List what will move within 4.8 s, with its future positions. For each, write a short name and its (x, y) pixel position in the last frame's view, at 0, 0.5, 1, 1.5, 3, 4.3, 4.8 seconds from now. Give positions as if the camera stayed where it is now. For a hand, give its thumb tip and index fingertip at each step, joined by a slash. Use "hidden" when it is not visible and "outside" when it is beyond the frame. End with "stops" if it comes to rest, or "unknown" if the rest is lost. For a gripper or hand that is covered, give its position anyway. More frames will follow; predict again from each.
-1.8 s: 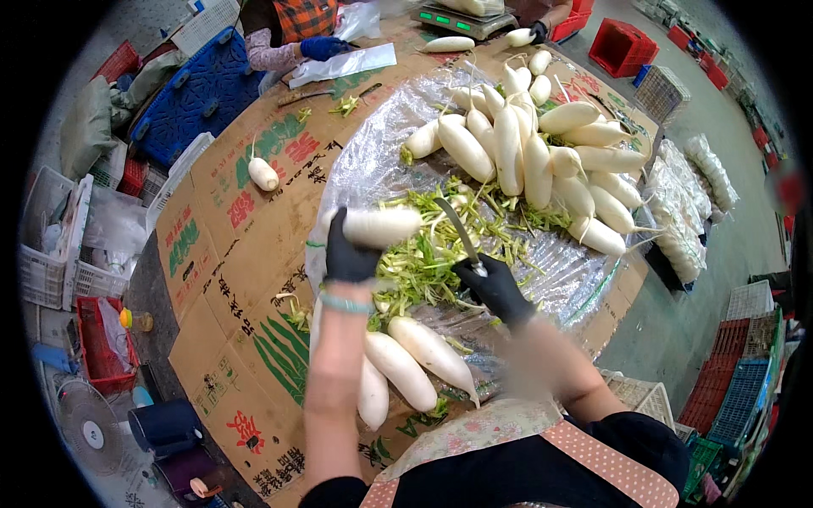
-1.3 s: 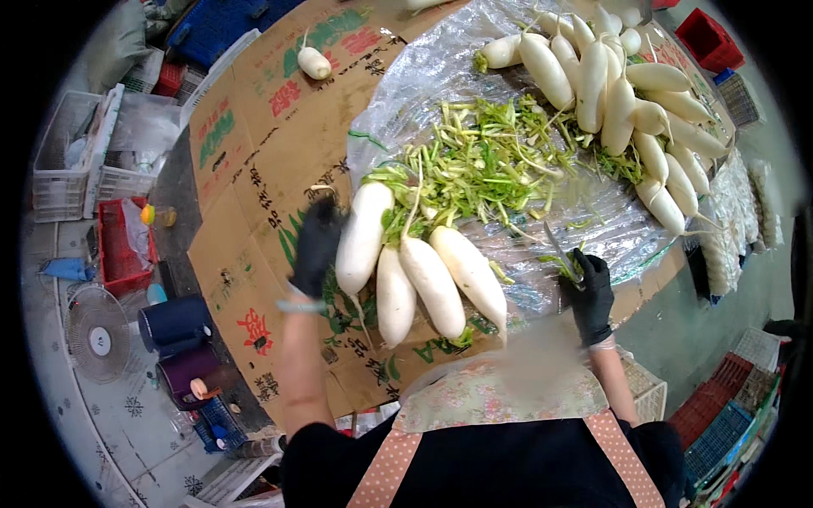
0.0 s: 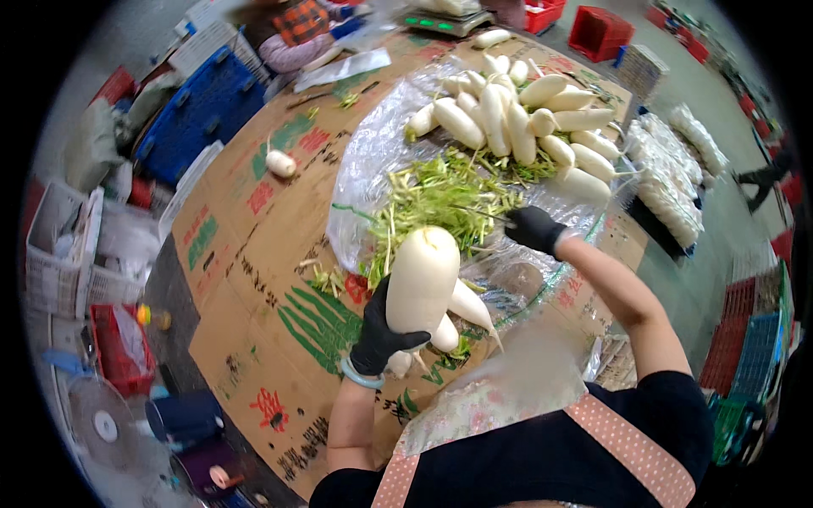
curved knife: (489, 217) (512, 277) (470, 200) (534, 132) (459, 259) (507, 222) (470, 227)
large white radish: (422, 279) (389, 240) (401, 247) (468, 180) hidden hidden hidden
white radish: (443, 333) (443, 333) (443, 333) (443, 333) (422, 296) (458, 271) (457, 277)
left hand: (425, 324)/(403, 267) (389, 244)/(378, 231) (401, 254)/(391, 236) (429, 201)/(427, 189) (435, 294)/(402, 273) (492, 303)/(463, 276) (482, 301)/(446, 266)
right hand: (496, 228)/(495, 223) (518, 266)/(511, 247) (473, 223)/(471, 232) (518, 168)/(494, 141) (470, 267)/(466, 254) (505, 230)/(498, 216) (498, 240)/(494, 224)

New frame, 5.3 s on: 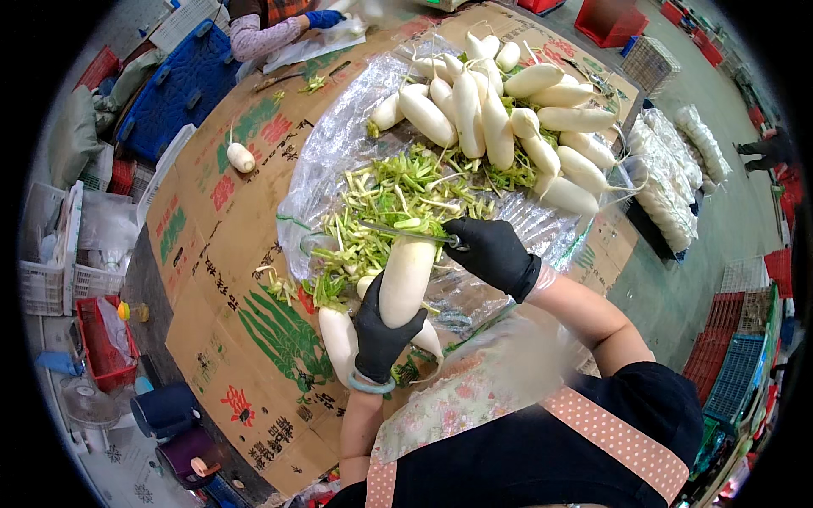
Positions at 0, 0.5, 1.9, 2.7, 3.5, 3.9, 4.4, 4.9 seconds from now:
curved knife: (413, 234) (444, 215) (458, 203) (423, 201) (436, 195) (434, 215) (432, 252) (419, 235)
white radish: (406, 279) (415, 261) (344, 39) (344, 39) (344, 39) (344, 39) (344, 39) hidden
white radish: (338, 345) (338, 345) (338, 345) (338, 345) (352, 344) (353, 302) (379, 285) (385, 282)
left hand: (426, 313)/(391, 273) (431, 297)/(401, 263) (326, 312)/(308, 287) (288, 267)/(294, 254) (353, 273)/(346, 259) (362, 297)/(345, 276) (402, 293)/(349, 258) (412, 291)/(360, 258)
right hand: (450, 251)/(445, 232) (466, 221)/(465, 211) (452, 234)/(447, 232) (422, 227)/(426, 238) (436, 228)/(440, 218) (436, 237)/(437, 224) (436, 260)/(430, 240) (436, 240)/(425, 225)

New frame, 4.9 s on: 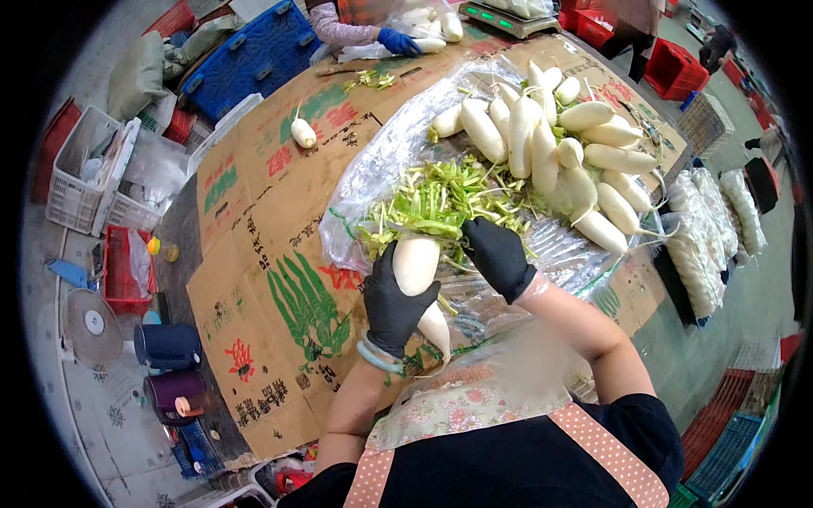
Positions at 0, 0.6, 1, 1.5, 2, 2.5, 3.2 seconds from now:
curved knife: (455, 237) (479, 212) (508, 191) (444, 235) (485, 212) (518, 213) (521, 222)
white radish: (415, 265) (400, 229) (437, 272) (433, 288) (422, 280) (407, 219) (486, 79)
left hand: (437, 286)/(397, 244) (411, 237)/(389, 205) (420, 304)/(413, 266) (416, 316)/(423, 285) (423, 304)/(385, 258) (393, 245)/(397, 238) (367, 262)/(355, 250)
right hand: (469, 246)/(462, 229) (477, 231)/(465, 232) (471, 260)/(474, 193) (482, 249)/(465, 220) (478, 239)/(464, 223) (495, 248)/(493, 247) (507, 249)/(506, 252)

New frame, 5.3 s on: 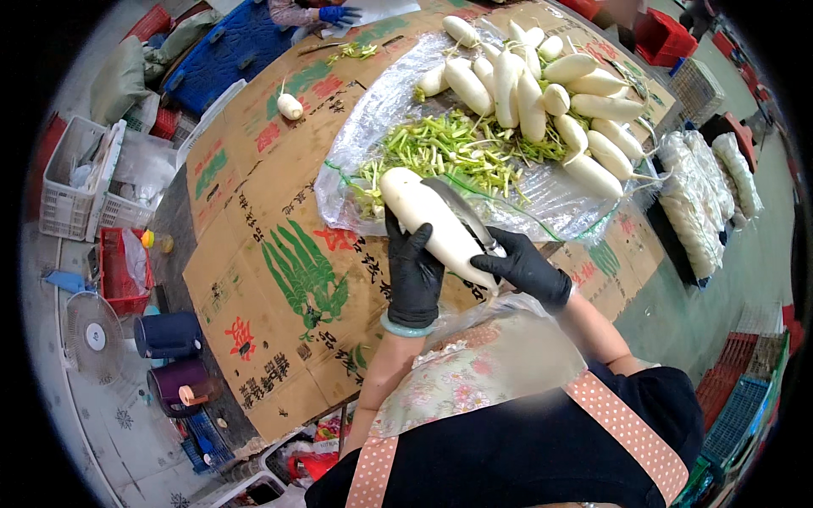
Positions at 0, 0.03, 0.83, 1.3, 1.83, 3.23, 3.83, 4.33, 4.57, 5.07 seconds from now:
curved knife: (465, 216) (477, 210) (409, 210) (419, 203) (431, 196) (551, 147) (512, 182) (513, 174) (520, 165) (558, 148)
white radish: (436, 226) (434, 226) (396, 234) (391, 214) (437, 219) (466, 161) (335, 34) (335, 34) (335, 34) hidden
white radish: (436, 80) (436, 80) (436, 80) (436, 80) (436, 80) (436, 80) (454, 72) (404, 118) (373, 170) (530, 185)
left hand: (418, 229)/(409, 200) (418, 227)/(408, 201) (374, 240)/(393, 218) (403, 217)/(398, 202) (459, 230)/(429, 197) (469, 155)/(464, 149) (461, 69)/(449, 51) (415, 126)/(394, 96) (366, 189)/(339, 181) (538, 252)/(560, 239)
right hand: (474, 259)/(467, 237) (474, 257)/(466, 238) (448, 205)/(443, 191) (499, 174)/(505, 172) (477, 194)/(467, 177) (549, 165)/(533, 183) (528, 211)/(521, 202) (530, 205)/(521, 198) (526, 192)/(518, 192) (555, 173)/(524, 174)

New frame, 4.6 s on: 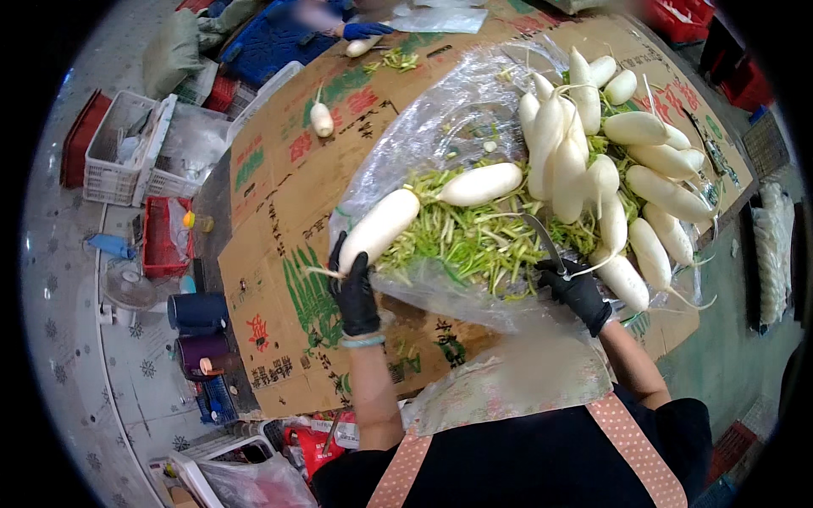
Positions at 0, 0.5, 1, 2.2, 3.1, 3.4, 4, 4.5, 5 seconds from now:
curved knife: (546, 241) (577, 260) (534, 482) (534, 199) (622, 457) (624, 490) (697, 266) (543, 167) (403, 265)
white radish: (379, 230) (535, 301) (605, 482) hidden hidden hidden hidden hidden hidden
white radish: (481, 184) (481, 184) (475, 149) (481, 252) (622, 500) hidden hidden hidden hidden
white radish: hidden hidden hidden (665, 190) (665, 190) (688, 181) (569, 176) (439, 236) (429, 236)
white radish: hidden hidden hidden hidden hidden hidden (604, 130) (550, 162) (488, 200)
clear plastic sheet: (502, 203) (502, 203) (502, 203) (502, 203) (502, 203) (502, 203) (541, 214) (533, 207) (526, 212)
left hand: (364, 254)/(345, 236) (514, 365)/(537, 366) (472, 162)/(477, 143) (492, 284)/(462, 231) (657, 229)/(681, 185) (696, 208)/(703, 176) (502, 182)/(496, 192) (372, 269)/(390, 285) (390, 298)/(373, 290)
right hand: (541, 277)/(536, 270) (559, 294)/(529, 279) (608, 476)/(626, 469) (531, 239)/(529, 238) (623, 498)/(634, 486) (627, 475)/(636, 463) (676, 256)/(689, 250) (580, 184)/(582, 179) (440, 278)/(437, 238)

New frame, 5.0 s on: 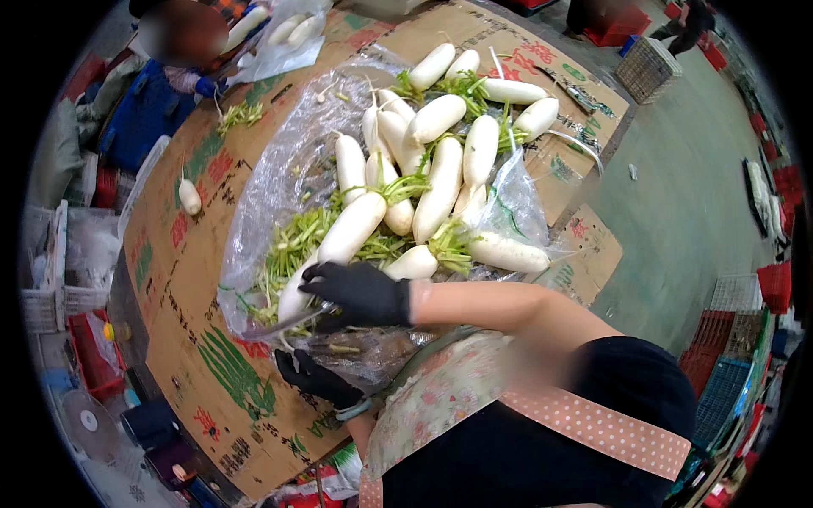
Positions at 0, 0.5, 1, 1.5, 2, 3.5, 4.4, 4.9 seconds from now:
curved knife: (290, 323) (589, 214) (536, 248) (438, 226) (532, 214) (596, 466) (490, 144) (395, 185)
white radish: (352, 229) (380, 251) (323, 288) (350, 279) (506, 242) hidden hidden hidden
white radish: (508, 253) (508, 253) (501, 249) (431, 281) stops
white radish: (437, 118) (437, 118) (437, 118) (437, 118) (437, 118) (437, 118) (446, 109) (326, 192)
white radish: (480, 150) (480, 150) (480, 150) (480, 150) (480, 150) (480, 150) (481, 142) (396, 193)
clear plastic sheet: (387, 229) (398, 222) (407, 235) stops
left hand: (298, 353)/(281, 351) (395, 272)/(360, 237) (348, 299)/(309, 279) (365, 293)/(317, 272) (374, 194)/(351, 170) (529, 433)/(541, 432) (447, 133)/(432, 105) (322, 227)/(302, 187)
right hand: (329, 322)/(311, 286) (583, 216)/(589, 207) (521, 272)/(525, 237) (436, 270)/(433, 264) (517, 243)/(493, 236) (604, 459)/(609, 445) (478, 162)/(498, 144) (398, 232)/(406, 175)

